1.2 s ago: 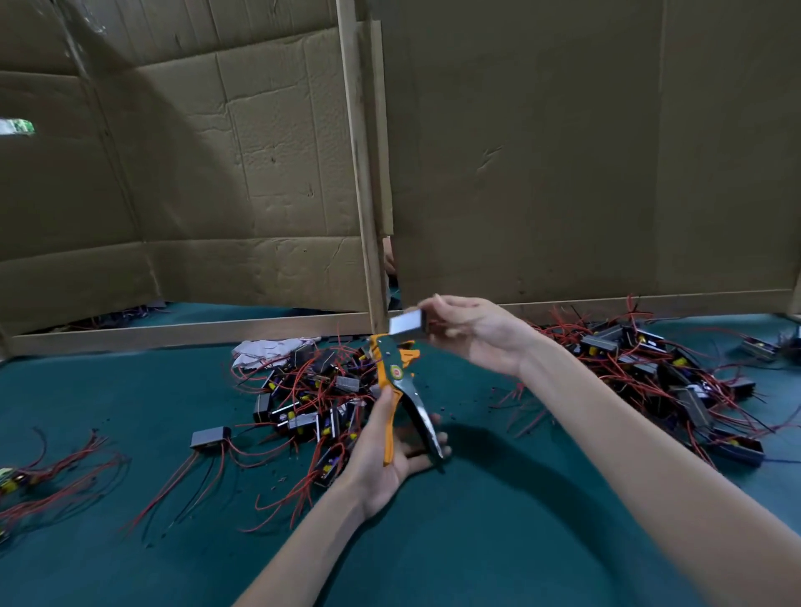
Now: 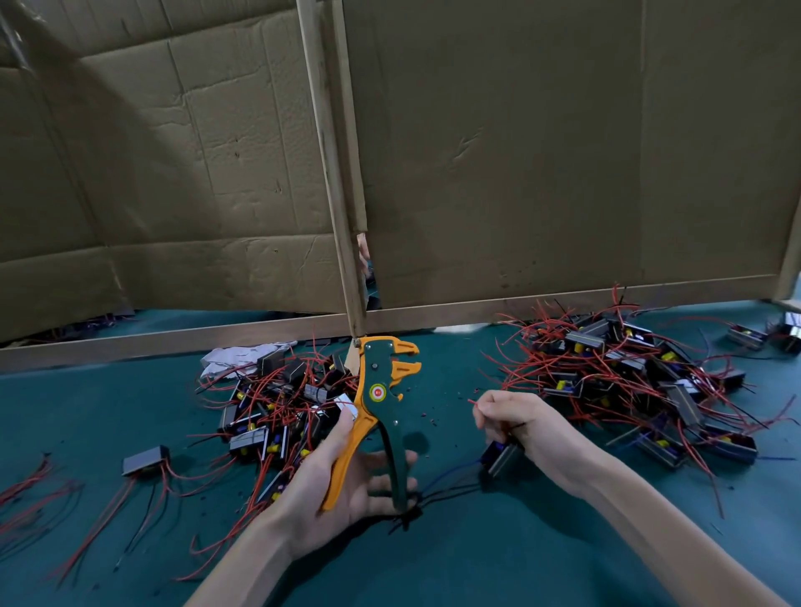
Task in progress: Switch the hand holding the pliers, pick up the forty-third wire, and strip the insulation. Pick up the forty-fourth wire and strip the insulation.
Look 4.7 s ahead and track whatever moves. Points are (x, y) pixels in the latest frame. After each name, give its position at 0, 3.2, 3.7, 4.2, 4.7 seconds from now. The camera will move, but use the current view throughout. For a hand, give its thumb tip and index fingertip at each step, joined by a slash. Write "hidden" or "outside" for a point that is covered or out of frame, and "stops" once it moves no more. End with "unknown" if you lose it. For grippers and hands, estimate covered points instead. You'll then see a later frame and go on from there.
green and orange wire stripper: (378, 395) (406, 425) (381, 413) (363, 410) (364, 411)
small gray module with wires: (499, 458) (492, 451) (583, 310) hidden hidden
left hand: (357, 408)/(398, 425) (397, 424)/(428, 496) (364, 414)/(433, 459) (349, 413)/(422, 449) (349, 413)/(422, 447)
right hand: (476, 409)/(478, 429) (473, 380)/(478, 400) (594, 249)/(582, 253) (398, 379)/(372, 351) (354, 339)/(348, 318)

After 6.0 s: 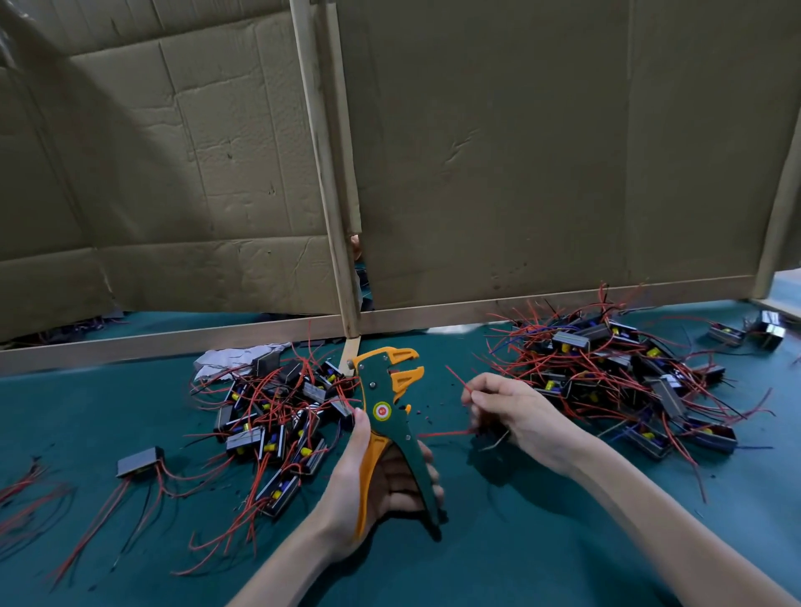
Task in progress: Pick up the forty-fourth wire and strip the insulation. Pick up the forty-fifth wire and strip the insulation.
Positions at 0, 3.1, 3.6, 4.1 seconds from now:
green and orange wire stripper: (382, 412) (403, 431) (402, 430) (385, 419)
small gray module with wires: (491, 436) (481, 453) (485, 454) (522, 345)
left hand: (376, 417)/(423, 451) (389, 425)/(439, 479) (385, 425)/(433, 487) (372, 418)/(441, 468)
right hand: (469, 398)/(462, 405) (464, 370)/(475, 386) (463, 374)/(475, 392) (539, 274)/(534, 296)

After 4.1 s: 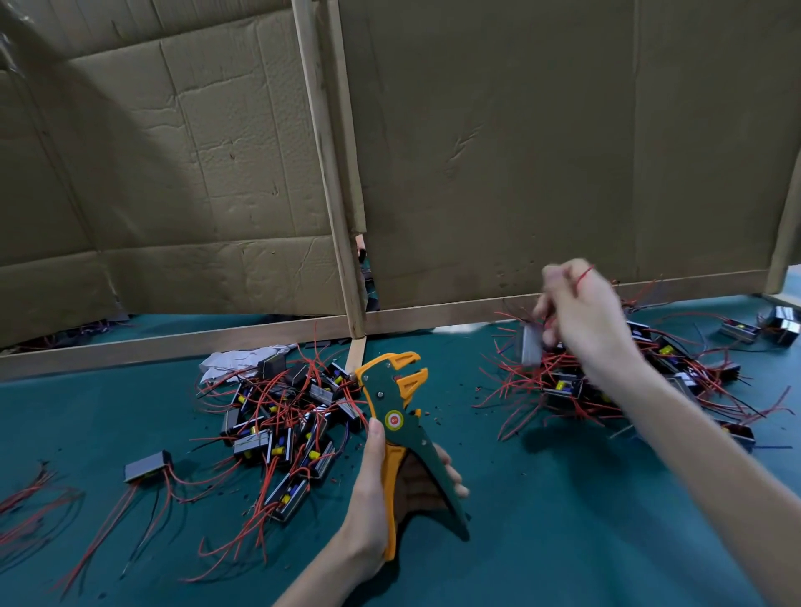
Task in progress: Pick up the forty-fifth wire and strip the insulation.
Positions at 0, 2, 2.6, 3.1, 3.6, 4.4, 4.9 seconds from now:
green and orange wire stripper: (394, 422) (351, 413) (347, 414) (345, 414) (354, 410) hidden hidden
small gray module with wires: (532, 344) (564, 311) stops
small gray module with wires: hidden hidden (431, 355) (459, 388) (492, 428) (504, 441) (494, 456)
left hand: (382, 421)/(452, 471) (350, 417)/(409, 420) (338, 420)/(408, 434) (338, 416)/(411, 433) (338, 408)/(415, 449) unknown
right hand: (550, 272)/(545, 295) (346, 374)/(341, 376) (435, 344)/(434, 350) (433, 402)/(429, 398) (459, 391)/(449, 401) (467, 388)/(483, 407) (466, 380)/(489, 401)

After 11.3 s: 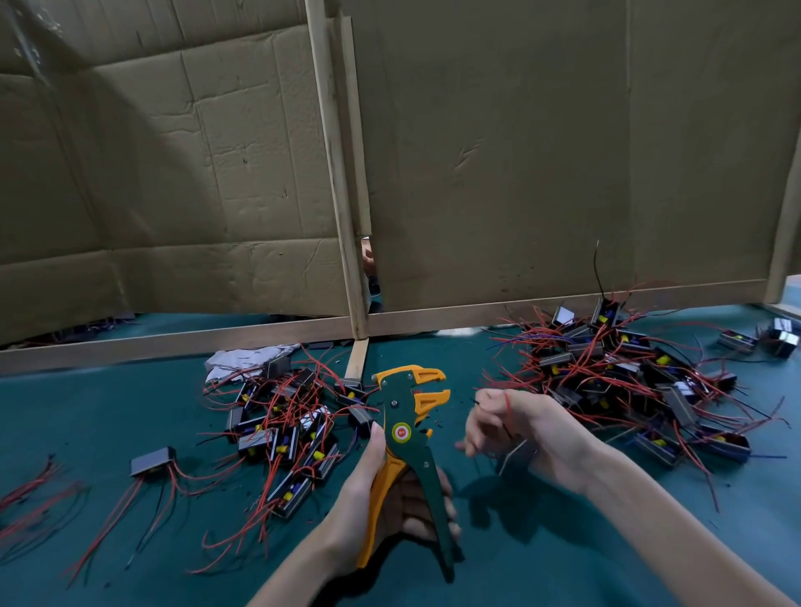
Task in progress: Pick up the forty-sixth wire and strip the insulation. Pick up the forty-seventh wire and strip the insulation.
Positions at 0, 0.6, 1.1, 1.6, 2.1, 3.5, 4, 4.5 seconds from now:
green and orange wire stripper: hidden hidden (390, 427) hidden hidden hidden hidden (351, 419)
small gray module with wires: (517, 457) (516, 456) (507, 439) (506, 441) (502, 447) (524, 332) stops
right hand: (474, 409)/(496, 421) (478, 405)/(489, 411) (474, 379)/(481, 413) (473, 386)/(496, 414) (468, 388)/(486, 416) unknown

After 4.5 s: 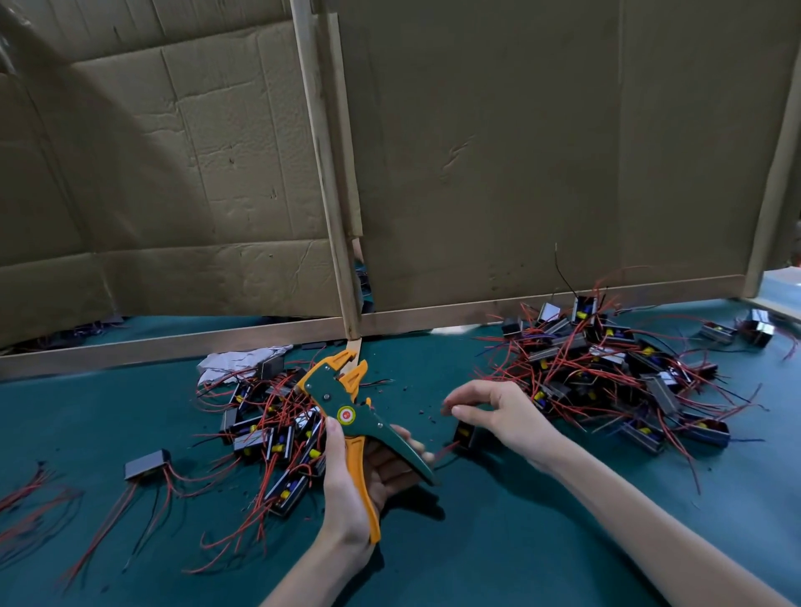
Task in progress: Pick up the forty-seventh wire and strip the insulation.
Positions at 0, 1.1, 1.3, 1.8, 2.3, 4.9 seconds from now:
green and orange wire stripper: (347, 415) (351, 416) (359, 416) (359, 411) (410, 437) (411, 441)
small gray module with wires: (466, 436) (465, 444) (465, 447) (514, 419) (502, 430) (501, 428)
left hand: (339, 416)/(411, 436) (344, 417)/(416, 441) (348, 415)/(420, 444) (342, 403)/(417, 448) (332, 405)/(400, 402) (376, 393)/(423, 411)
right hand: (451, 413)/(444, 406) (458, 420)/(448, 415) (452, 419)/(450, 420) (489, 387)/(498, 398) (474, 391)/(489, 413) (469, 385)/(484, 406)

